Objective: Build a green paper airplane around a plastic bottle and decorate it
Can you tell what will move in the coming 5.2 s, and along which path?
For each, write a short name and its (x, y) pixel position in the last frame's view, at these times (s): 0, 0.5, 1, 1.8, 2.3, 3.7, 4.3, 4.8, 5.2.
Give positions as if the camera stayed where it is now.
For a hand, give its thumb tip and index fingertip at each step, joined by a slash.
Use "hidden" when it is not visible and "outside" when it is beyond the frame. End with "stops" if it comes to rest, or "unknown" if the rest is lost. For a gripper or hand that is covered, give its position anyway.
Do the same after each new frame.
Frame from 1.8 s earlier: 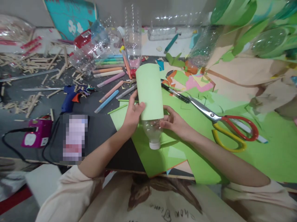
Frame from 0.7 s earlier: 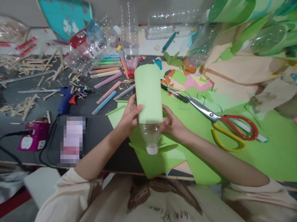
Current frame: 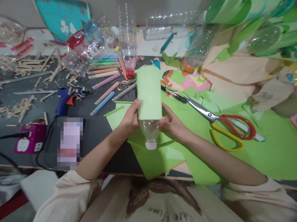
plastic bottle wrapped in light green paper: (149, 104) (155, 101) (155, 100) (159, 97) (158, 96) (154, 105) stops
black marker pen: (174, 94) (174, 94) (174, 94) (174, 94) (174, 94) (174, 94) (176, 96) (193, 87) (193, 87)
right hand: (155, 121)/(153, 102) (161, 116)/(158, 100) (163, 113)/(158, 98) (164, 115)/(160, 100) (162, 116)/(157, 99) (158, 121)/(162, 111) (176, 101)/(174, 98) (191, 91)/(190, 92) (174, 72)/(171, 72)

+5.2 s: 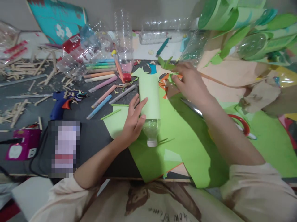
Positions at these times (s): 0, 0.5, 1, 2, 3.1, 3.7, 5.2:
green paper tail piece with rounded fins: (166, 64) (169, 70) (155, 102) (159, 110) (153, 126) stops
blue hot glue gun: (60, 103) (60, 103) (60, 103) (60, 103) (60, 99) (119, 62) (124, 60)
left hand: (145, 117)/(147, 100) (144, 117)/(146, 98) (146, 128)/(147, 105) (150, 152)/(162, 115) (70, 101)/(58, 104) (133, 85)/(107, 66) (115, 81)/(110, 55)
right hand: (170, 75)/(167, 75) (170, 89)/(163, 80) (167, 120)/(156, 106) (160, 111)/(163, 112) (154, 127)/(156, 129) (154, 125)/(156, 128) (154, 124)/(155, 128)

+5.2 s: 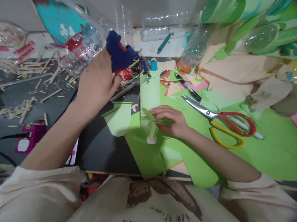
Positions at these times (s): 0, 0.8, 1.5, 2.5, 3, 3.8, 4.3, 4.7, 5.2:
green paper tail piece with rounded fins: (150, 121) (151, 121) (151, 121) (151, 121) (150, 121) (150, 120) (152, 117) (166, 59) (149, 78)
blue hot glue gun: (122, 55) (114, 54) (127, 58) (119, 60) (74, 65) (61, 103) stops
left hand: (115, 77)/(109, 51) (116, 76)/(105, 51) (121, 79)/(116, 61) (112, 80)/(108, 64) (90, 88)/(65, 65) (116, 100)/(117, 95) (143, 100)/(152, 100) (146, 104)/(153, 99) (147, 104)/(153, 99)
right hand: (154, 121)/(154, 125) (153, 122)/(155, 125) (154, 121)/(154, 125) (154, 122)/(154, 126) (154, 122)/(155, 125) (154, 122)/(154, 125) (155, 119)/(156, 121) (170, 66)/(173, 68) (150, 76)/(158, 73)

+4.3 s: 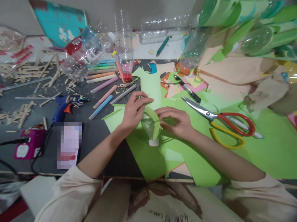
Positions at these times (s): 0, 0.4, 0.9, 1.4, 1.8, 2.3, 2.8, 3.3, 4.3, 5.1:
plastic bottle wrapped in light green paper: (151, 106) (152, 107) (152, 107) (152, 108) (152, 108) (152, 108) (173, 107) (171, 106) (175, 102) (175, 102)
green paper tail piece with rounded fins: (154, 120) (167, 63) (149, 81) (148, 82) (148, 80) (151, 79) (151, 84) (148, 110) (146, 110) (147, 112)
left hand: (143, 103)/(152, 103) (147, 107)/(153, 102) (148, 107)/(154, 101) (148, 107)/(154, 101) (148, 107)/(154, 101) (146, 106)/(153, 101) (139, 106)/(143, 103) (151, 120)/(148, 110) (143, 112)/(142, 112) (144, 113)/(144, 112)
right hand: (157, 121)/(158, 124) (170, 69)/(174, 72) (150, 79)/(159, 76) (148, 80)/(156, 77) (147, 82)/(155, 77) (158, 94)/(172, 104) (170, 115)/(173, 96) (176, 113)/(163, 106) (151, 111)/(150, 116) (151, 111)/(148, 116)

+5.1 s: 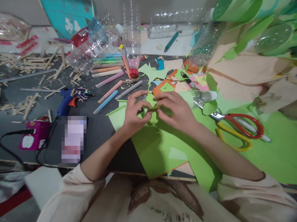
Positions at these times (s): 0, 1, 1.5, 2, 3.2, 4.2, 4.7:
left hand: (149, 109)/(150, 109) (146, 112)/(149, 109) (149, 109)/(147, 110) (149, 108)/(148, 105) (152, 96)/(145, 86) (149, 106)/(144, 108) (152, 105)/(147, 103)
right hand: (158, 108)/(154, 112) (161, 110)/(156, 112) (157, 107)/(157, 111) (157, 107)/(154, 110) (158, 107)/(153, 112) (155, 104)/(158, 107) (155, 104)/(158, 106)

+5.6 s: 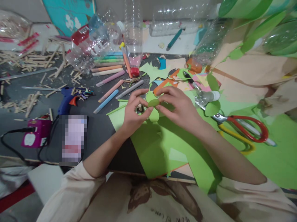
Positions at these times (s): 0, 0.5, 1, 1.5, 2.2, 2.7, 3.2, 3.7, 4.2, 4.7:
plastic bottle wrapped in light green paper: (185, 99) (185, 99) (185, 99) (178, 104) (166, 101) (160, 104) (159, 104) (159, 100) stops
green paper tail piece with rounded fins: (153, 105) (153, 105) (152, 106) (153, 107) (178, 65) (165, 69) (164, 69) (162, 63) stops
light green paper wing with darker strip: (123, 109) (123, 109) (123, 109) (123, 109) (123, 109) (123, 109) (123, 109) (123, 109) (129, 112) (137, 87)
left hand: (152, 107)/(146, 109) (149, 107)/(146, 107) (151, 108)/(148, 109) (151, 108)/(147, 108) (158, 115)/(163, 104) (152, 109)/(155, 97) (152, 109)/(148, 93) (149, 104)/(149, 94) (131, 102)/(135, 102) (125, 82)/(126, 77)
right hand: (157, 105)/(155, 109) (158, 105)/(155, 109) (159, 107)/(156, 112) (181, 110)/(174, 89) (168, 107)/(173, 88) unknown

